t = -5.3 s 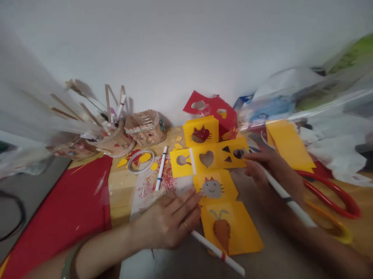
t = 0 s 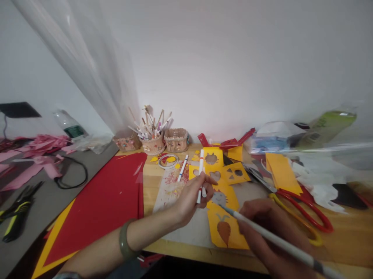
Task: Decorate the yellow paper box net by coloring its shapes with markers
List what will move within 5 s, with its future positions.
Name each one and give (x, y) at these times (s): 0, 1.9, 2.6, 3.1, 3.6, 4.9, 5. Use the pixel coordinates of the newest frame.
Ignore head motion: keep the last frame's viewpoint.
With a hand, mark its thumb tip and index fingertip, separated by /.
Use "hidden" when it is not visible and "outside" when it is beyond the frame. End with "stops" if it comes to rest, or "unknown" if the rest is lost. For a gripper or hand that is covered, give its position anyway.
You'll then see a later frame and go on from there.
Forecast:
white marker with gray band: (277, 240) (230, 255) outside hidden hidden (178, 149) (187, 151)
white marker with red band: (200, 175) (185, 229) (169, 242) (171, 215) (176, 194) (173, 149) (182, 151)
white marker with blue band: (183, 168) (183, 168) (183, 168) (183, 168) (183, 168) (209, 156) (215, 156)
left hand: (207, 171)/(214, 185) (190, 223)/(214, 235) (174, 236)/(198, 266) (188, 217)/(198, 226) (187, 189)/(191, 207) (184, 154)/(188, 158) (191, 157)/(193, 167)
right hand: (240, 215)/(244, 221) (210, 232)/(209, 252) unknown

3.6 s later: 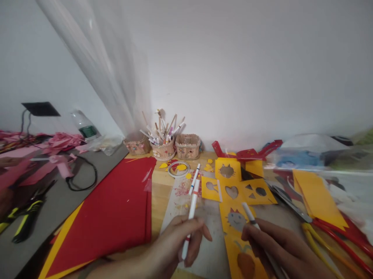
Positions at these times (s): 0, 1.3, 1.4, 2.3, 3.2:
white marker with gray band: hidden (193, 162) (204, 166) (226, 259) hidden
white marker with red band: (191, 217) (188, 161) (198, 165) (232, 256) hidden
white marker with blue band: (195, 177) (231, 174) (239, 176) (305, 223) (300, 248)
left hand: (204, 214)/(209, 236) (201, 168)/(204, 172) (210, 174)/(210, 184) (215, 229)/(223, 230) (215, 234)/(223, 235)

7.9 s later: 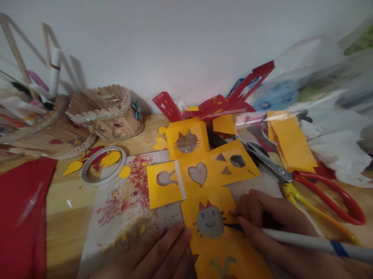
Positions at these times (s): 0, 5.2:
white marker with blue band: (303, 240) (286, 241)
left hand: (172, 268)/(188, 248) (175, 277)/(194, 250)
right hand: (240, 216)/(265, 234) (261, 225)/(263, 225)

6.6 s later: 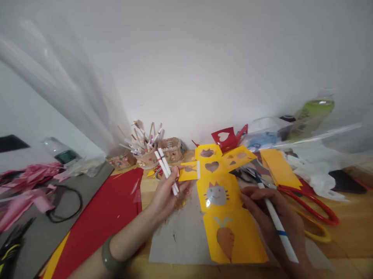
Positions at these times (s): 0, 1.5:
yellow paper box net: (214, 177) (217, 154)
white marker with gray band: (167, 167) (180, 166)
white marker with red band: (165, 171) (176, 166)
white marker with blue band: (277, 222) (269, 159)
left hand: (182, 168)/(184, 168) (190, 165)/(192, 171)
right hand: (243, 195)/(254, 202) (241, 147)/(241, 154)

